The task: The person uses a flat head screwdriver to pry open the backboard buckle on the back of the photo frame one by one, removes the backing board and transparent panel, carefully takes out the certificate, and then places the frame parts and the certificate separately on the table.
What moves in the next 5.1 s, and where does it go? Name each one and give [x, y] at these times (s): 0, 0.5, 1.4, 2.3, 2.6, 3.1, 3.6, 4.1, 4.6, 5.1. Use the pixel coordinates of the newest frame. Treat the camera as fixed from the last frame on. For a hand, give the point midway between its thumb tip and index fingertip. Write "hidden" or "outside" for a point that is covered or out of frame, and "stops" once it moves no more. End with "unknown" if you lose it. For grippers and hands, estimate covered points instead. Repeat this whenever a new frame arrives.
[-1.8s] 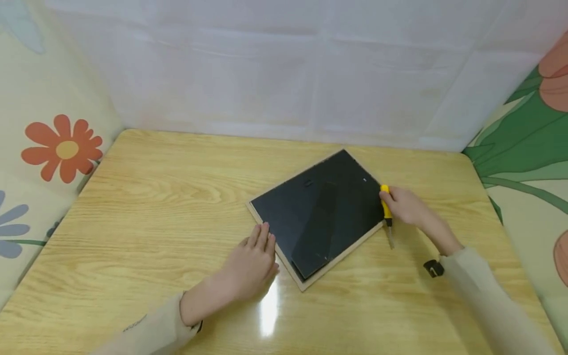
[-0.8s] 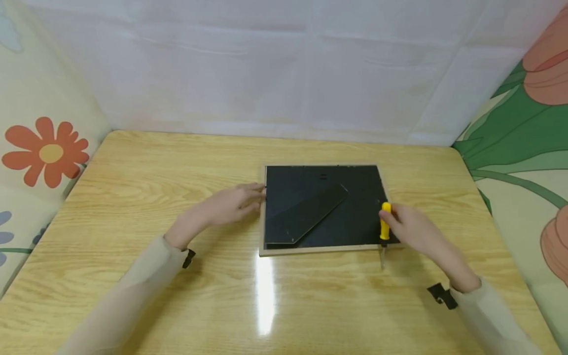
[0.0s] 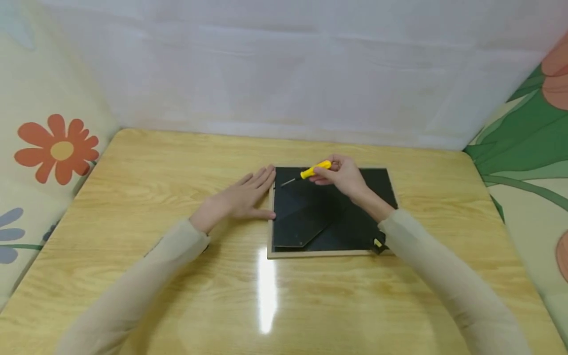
yellow-handled screwdriver: [309, 173] [306, 175] [298, 173] [274, 165] [279, 166] [318, 157] [404, 198] [400, 199] [398, 203] [400, 244]
right hand: [296, 169] [295, 170] [284, 168] [254, 165] [258, 166] [306, 149] [374, 182] [369, 180] [368, 181] [368, 220]

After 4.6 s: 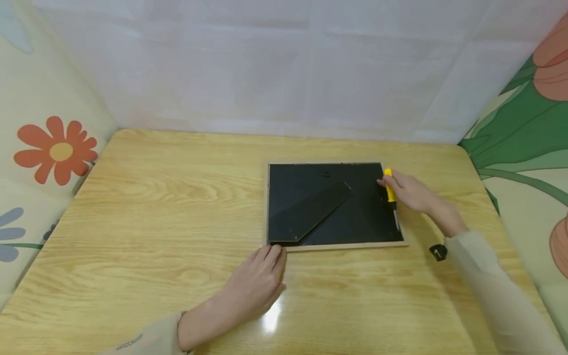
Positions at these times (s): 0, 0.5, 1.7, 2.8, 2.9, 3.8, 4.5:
yellow-handled screwdriver: [391, 197] [393, 237] [398, 241] [308, 180] [311, 179] [306, 179] [294, 174]
wooden photo frame: [333, 205] [324, 211] [327, 221] stops
black backing board with stand: [333, 203] [324, 209] [327, 219] stops
left hand: [267, 263] [244, 217] [256, 220] [261, 197] stops
right hand: [362, 177] [361, 215] [370, 216] [294, 179] [296, 178] [292, 177] [275, 173]

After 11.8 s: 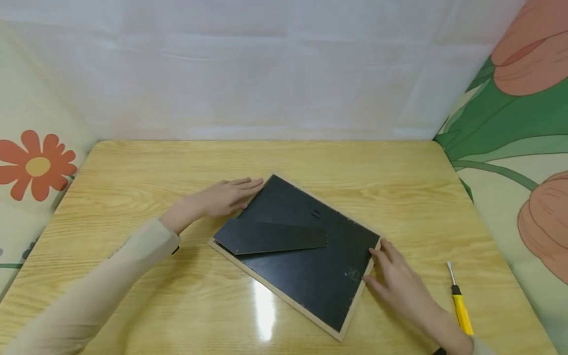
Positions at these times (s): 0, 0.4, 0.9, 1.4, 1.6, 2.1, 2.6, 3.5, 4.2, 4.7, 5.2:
wooden photo frame: [300, 251] [295, 257] [293, 264] stops
black backing board with stand: [300, 249] [295, 255] [293, 262] [292, 263] [292, 263] [292, 263] [293, 262] [305, 249] [305, 249] [305, 249] [309, 252]
left hand: [238, 194] [224, 213] [203, 249] [204, 249] [204, 250] [203, 255] stops
right hand: [348, 260] [343, 252] [337, 231] [333, 233] [307, 232] [289, 242] [287, 242] [300, 232] [348, 218] [348, 236] [348, 241]

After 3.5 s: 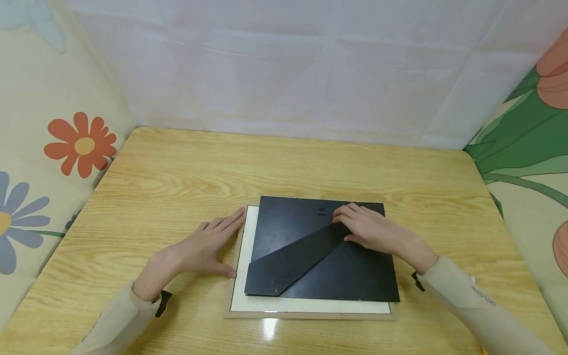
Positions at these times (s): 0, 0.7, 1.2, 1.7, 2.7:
right hand: [319, 230] [368, 220] [366, 239] [367, 243] [363, 243]

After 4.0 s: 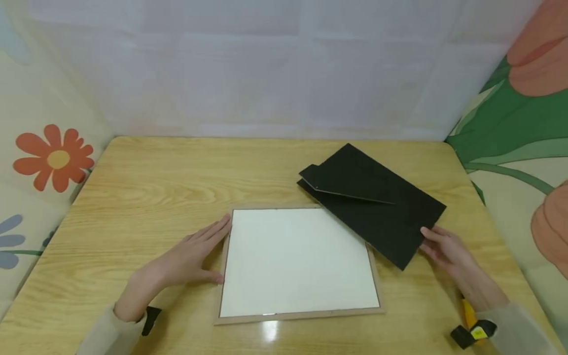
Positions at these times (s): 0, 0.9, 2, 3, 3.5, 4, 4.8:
black backing board with stand: [375, 202] [417, 187] [407, 185] stops
right hand: [400, 224] [421, 222] [409, 229] [414, 231] [388, 218] [328, 241] [229, 267]

